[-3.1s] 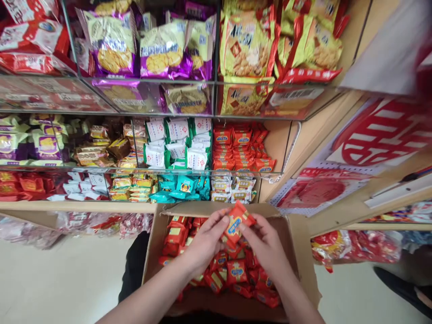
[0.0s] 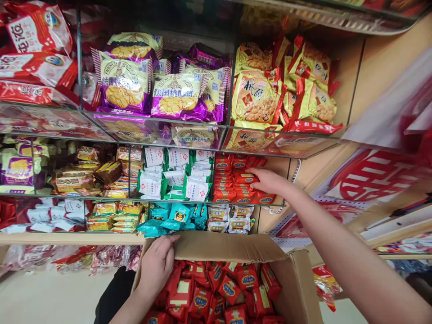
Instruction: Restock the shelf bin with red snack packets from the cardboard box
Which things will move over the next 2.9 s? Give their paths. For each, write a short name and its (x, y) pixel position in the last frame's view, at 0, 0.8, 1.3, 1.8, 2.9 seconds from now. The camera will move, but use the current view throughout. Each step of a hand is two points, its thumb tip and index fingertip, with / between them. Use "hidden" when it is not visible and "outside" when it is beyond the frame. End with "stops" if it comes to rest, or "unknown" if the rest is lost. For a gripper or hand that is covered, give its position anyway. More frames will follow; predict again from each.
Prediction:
left hand: (170, 245)/(179, 242) (170, 246)/(179, 242) (170, 246)/(179, 242) (194, 302)/(211, 295) outside/(237, 288)
right hand: (252, 185)/(246, 171) (243, 164)/(248, 161) (244, 164)/(250, 160) outside/(216, 306) (250, 315)/(247, 293)

